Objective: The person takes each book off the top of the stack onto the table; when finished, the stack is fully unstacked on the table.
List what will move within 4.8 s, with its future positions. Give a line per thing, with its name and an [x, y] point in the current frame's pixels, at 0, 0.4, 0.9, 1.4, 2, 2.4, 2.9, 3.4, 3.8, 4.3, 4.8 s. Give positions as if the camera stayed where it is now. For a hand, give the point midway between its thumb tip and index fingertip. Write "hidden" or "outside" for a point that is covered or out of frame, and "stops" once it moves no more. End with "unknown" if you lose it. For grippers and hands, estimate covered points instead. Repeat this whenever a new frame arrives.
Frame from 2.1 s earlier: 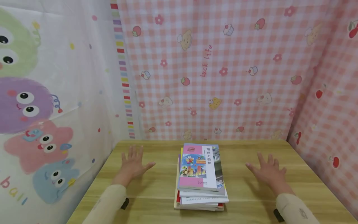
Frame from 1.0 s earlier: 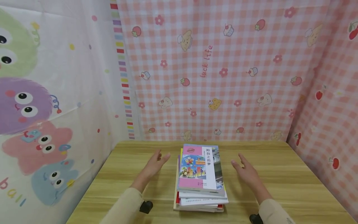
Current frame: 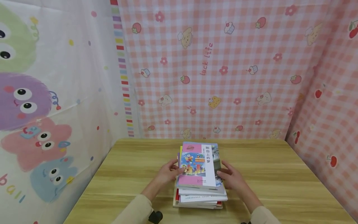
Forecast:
pink book with colorful buildings cover: [197, 164] [197, 164] [193, 165] [189, 164] [164, 142] [160, 144] [161, 153] stops
blue fairy tale book: [216, 166] [216, 166] [216, 166] [216, 166] [216, 166] [216, 166] [216, 166] [216, 166] [216, 166] [197, 165] [190, 166]
left hand: [181, 161] [182, 165] [180, 166] [175, 163] [152, 147] [150, 146] [153, 150] [162, 150] [169, 152] [179, 164] [172, 164]

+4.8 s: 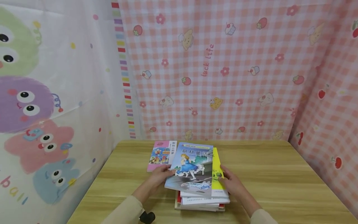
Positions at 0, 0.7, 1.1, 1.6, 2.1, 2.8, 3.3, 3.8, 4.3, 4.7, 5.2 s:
blue fairy tale book: [191, 168] [191, 167] [182, 159] [156, 148] [134, 149] [133, 155] stops
yellow book: [216, 171] [216, 171] [216, 171] [216, 171] [216, 171] [216, 171] [216, 171] [216, 171] [216, 171] [193, 172] [190, 173]
left hand: [173, 166] [172, 169] [164, 162] [141, 154] [122, 154] [119, 157] [124, 151] [143, 150] [170, 161] [176, 165] [173, 167]

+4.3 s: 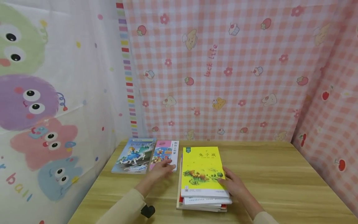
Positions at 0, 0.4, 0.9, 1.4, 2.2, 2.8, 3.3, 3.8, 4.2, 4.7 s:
yellow book: [203, 170] [196, 172] [192, 172] [191, 173] [167, 173] [154, 201] [154, 201] [158, 200] stops
purple book with white band: hidden [218, 177] [218, 177] [218, 177] [218, 177] [218, 177] [218, 177] [206, 178] [199, 180] [194, 176]
left hand: [173, 161] [178, 165] [176, 166] [175, 163] [153, 163] [138, 193] [140, 185] [169, 168] [181, 171] [176, 166]

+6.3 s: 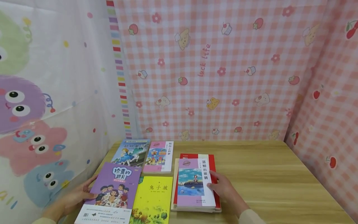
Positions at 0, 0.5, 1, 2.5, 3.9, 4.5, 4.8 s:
purple book with white band: [112, 194] [109, 197] [105, 201] stops
pink book with whale cover: [195, 181] [195, 181] [197, 184] [206, 182] [227, 157] stops
red book: [212, 164] [212, 164] [212, 164] [212, 164] [212, 164] [196, 180] [197, 180]
right hand: [206, 175] [207, 175] [208, 173] [221, 179] [235, 152] [212, 170] [212, 173]

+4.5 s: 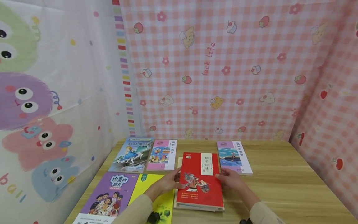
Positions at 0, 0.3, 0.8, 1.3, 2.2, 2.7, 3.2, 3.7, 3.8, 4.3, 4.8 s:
red book: [200, 179] [201, 179] [206, 178] [212, 178] [214, 177] [257, 159] [262, 159] [265, 160] stops
dark green cartoon adventure book: hidden hidden [199, 183] [199, 183] [199, 183] [199, 183] [199, 183] [199, 183] [199, 183] [200, 183] [211, 186]
right hand: [216, 169] [215, 172] [220, 173] [226, 171] [227, 170] [268, 156] unknown

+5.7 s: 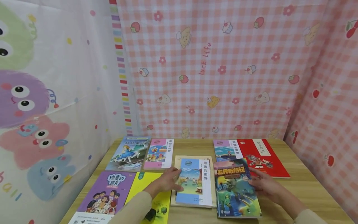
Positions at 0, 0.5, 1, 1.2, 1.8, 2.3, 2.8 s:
dark green cartoon adventure book: [236, 188] [240, 197] stops
right hand: [244, 172] [249, 181] [248, 179] [241, 175] [209, 174] [210, 173] [209, 169]

